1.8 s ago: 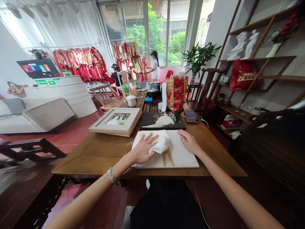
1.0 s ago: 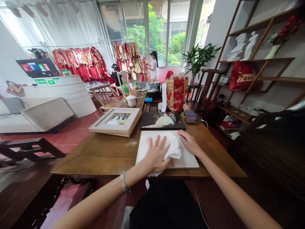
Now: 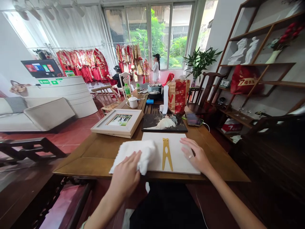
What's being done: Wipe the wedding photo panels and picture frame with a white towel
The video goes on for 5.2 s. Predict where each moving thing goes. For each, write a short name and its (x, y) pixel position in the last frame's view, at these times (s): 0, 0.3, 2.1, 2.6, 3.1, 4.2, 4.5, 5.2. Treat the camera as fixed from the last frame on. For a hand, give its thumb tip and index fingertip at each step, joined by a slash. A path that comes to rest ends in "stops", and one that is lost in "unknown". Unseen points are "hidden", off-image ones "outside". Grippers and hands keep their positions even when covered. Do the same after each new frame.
white towel: (134, 156) (107, 159) (105, 159) stops
white wedding photo panel: (168, 151) (166, 151) hidden (237, 139) (232, 151) (164, 121) stops
dark wedding photo panel: (164, 123) (164, 123) (161, 122) (162, 123) (164, 138) (168, 152) stops
left hand: (135, 170)/(143, 153) (109, 175)/(122, 155) (151, 127)/(142, 125) (148, 125)/(145, 125) (148, 148)/(142, 144) (148, 170)/(140, 155) (148, 171)/(138, 154) (148, 171)/(137, 154)
right hand: (183, 148)/(179, 142) (174, 170)/(171, 151) unknown

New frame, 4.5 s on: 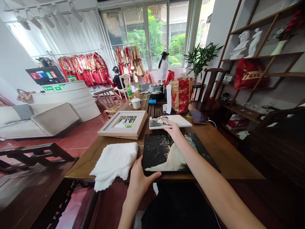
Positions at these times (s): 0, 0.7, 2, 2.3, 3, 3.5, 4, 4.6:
white towel: (115, 162) (115, 162) (115, 162) (114, 160) (149, 148) (157, 153) (159, 153) (159, 143)
left hand: (159, 172)/(147, 156) (158, 173)/(146, 155) (136, 179)/(136, 162) (117, 172)/(124, 158) (153, 159)/(159, 146) (160, 170)/(170, 149) (163, 170)/(172, 149) (165, 153)/(171, 138)
right hand: (167, 123)/(167, 118) (170, 118)/(170, 115) (146, 146)/(143, 141) (196, 141)/(192, 138) (196, 142)/(195, 133) (195, 147)/(191, 138) (195, 146)/(191, 137) unknown

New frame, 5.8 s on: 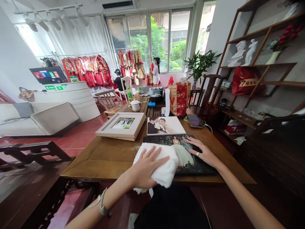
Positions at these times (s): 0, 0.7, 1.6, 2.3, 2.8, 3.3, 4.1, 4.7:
white towel: (155, 164) (158, 170) (162, 151) (170, 154) (178, 169) (177, 145) (175, 145) (171, 143)
left hand: (156, 181)/(170, 158) (159, 194)/(173, 164) (172, 164)/(172, 145) (183, 169)/(181, 147) (196, 191)/(189, 160) (193, 156)/(185, 139) (190, 155)/(182, 138) (186, 152)/(178, 137)

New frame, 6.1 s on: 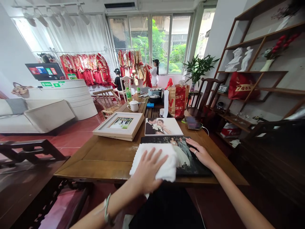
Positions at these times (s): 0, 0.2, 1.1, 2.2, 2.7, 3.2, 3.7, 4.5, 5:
white towel: (154, 162) (150, 143) (150, 142) (150, 140) (157, 164) (168, 161) (172, 140) (177, 149) (179, 175)
left hand: (160, 180)/(168, 157) (159, 151)/(161, 139) (158, 149)/(159, 136) (158, 145)/(159, 137) (162, 185)/(169, 162) (180, 181)/(183, 157) (185, 148)/(181, 136) (194, 159)/(186, 143) (197, 201)/(195, 168)

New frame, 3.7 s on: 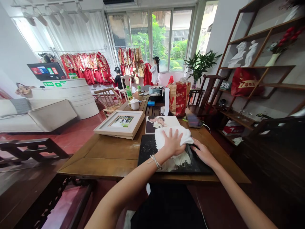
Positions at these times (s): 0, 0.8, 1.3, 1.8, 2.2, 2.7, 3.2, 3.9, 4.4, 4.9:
white towel: (173, 138) (177, 147) (179, 173) (152, 146) (162, 161) (148, 150) (150, 146) (156, 161) (151, 148) (155, 141)
left hand: (185, 146)/(181, 134) (194, 157)/(187, 141) (198, 199)/(195, 166) (162, 156)/(163, 143) (172, 180)/(178, 158) (156, 163)/(159, 148) (159, 153)/(161, 141) (164, 179)/(171, 159) (159, 157)/(165, 148) (162, 148)/(166, 139)

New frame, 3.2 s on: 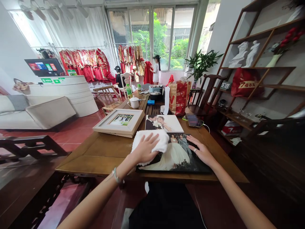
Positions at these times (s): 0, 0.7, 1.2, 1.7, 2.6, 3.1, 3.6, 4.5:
white towel: (150, 144) (155, 159) (151, 146) (154, 140) (158, 139) (156, 166) (155, 138) (169, 143)
left hand: (159, 152)/(161, 140) (163, 178)/(171, 158) (158, 156)/(165, 147) (162, 146)/(166, 138) (168, 145)/(169, 136) (164, 189)/(171, 162) (164, 145)/(165, 135) (183, 155)/(181, 139)

